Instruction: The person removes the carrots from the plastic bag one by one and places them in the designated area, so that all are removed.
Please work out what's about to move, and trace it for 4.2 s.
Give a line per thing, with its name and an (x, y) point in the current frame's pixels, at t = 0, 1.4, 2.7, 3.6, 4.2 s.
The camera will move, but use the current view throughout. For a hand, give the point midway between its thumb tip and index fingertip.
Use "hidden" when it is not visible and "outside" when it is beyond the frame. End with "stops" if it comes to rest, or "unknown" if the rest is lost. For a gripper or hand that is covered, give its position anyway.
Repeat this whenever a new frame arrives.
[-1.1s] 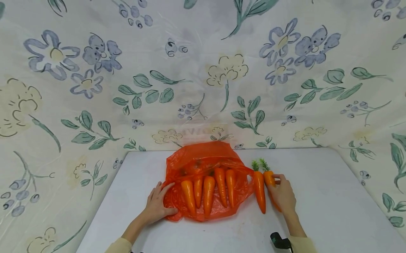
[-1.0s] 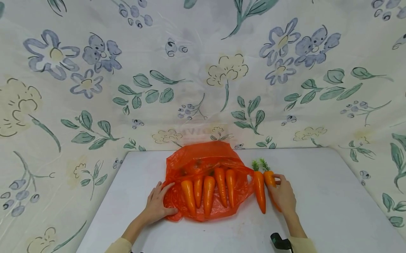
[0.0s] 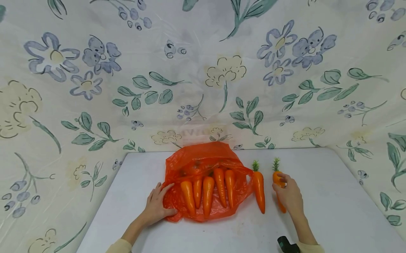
right hand: (264, 179) (251, 173) (228, 172) (215, 178) (211, 178)

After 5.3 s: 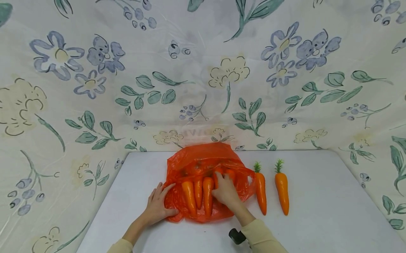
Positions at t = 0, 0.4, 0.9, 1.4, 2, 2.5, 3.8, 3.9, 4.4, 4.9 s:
deep orange carrot with green top: (219, 181) (219, 182) (219, 181) (218, 182) (219, 182) (223, 183) (227, 191) (228, 193) (224, 197) (232, 195)
right hand: (204, 181) (206, 182) (206, 181) (206, 182) (207, 182) (210, 182) (216, 186) (216, 188) (212, 194) (220, 193)

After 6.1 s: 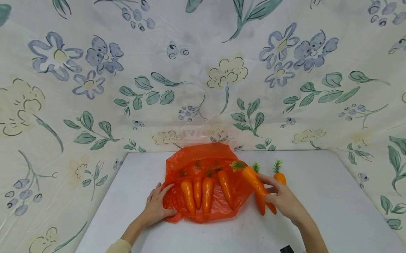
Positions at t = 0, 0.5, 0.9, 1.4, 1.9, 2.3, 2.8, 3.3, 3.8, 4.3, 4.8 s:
orange carrot with green top: (280, 182) (280, 182) (280, 182) (280, 182) (284, 191) (276, 191) stops
deep orange carrot with green top: (258, 187) (277, 183) (279, 182) (292, 184) (296, 188) (289, 189) (281, 188) (284, 188) (286, 188) stops
right hand: (247, 185) (268, 181) (269, 181) (281, 183) (286, 187) (279, 189) (272, 188) (274, 187) (275, 184) (265, 179) (249, 175)

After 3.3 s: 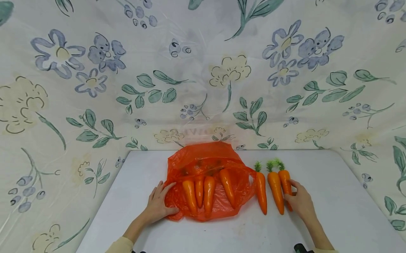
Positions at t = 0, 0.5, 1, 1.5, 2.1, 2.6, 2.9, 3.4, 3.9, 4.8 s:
right hand: (276, 187) (277, 184) (267, 178) (251, 175) (223, 182) (215, 184) (214, 182) stops

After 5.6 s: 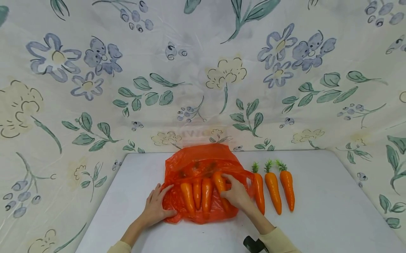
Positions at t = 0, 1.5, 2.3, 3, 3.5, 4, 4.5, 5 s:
glossy orange carrot with green top: (222, 189) (232, 197) (236, 200) (243, 204) (256, 195) (276, 183) (293, 181) (302, 183)
right hand: (211, 183) (220, 190) (223, 194) (229, 199) (243, 190) (265, 178) (281, 176) (290, 178)

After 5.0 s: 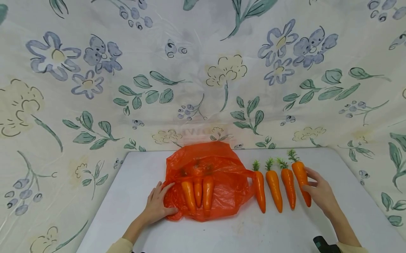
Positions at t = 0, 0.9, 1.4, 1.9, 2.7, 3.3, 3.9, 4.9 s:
right hand: (291, 176) (293, 183) (291, 182) (294, 181) (284, 173) (273, 172) (258, 174) (220, 184)

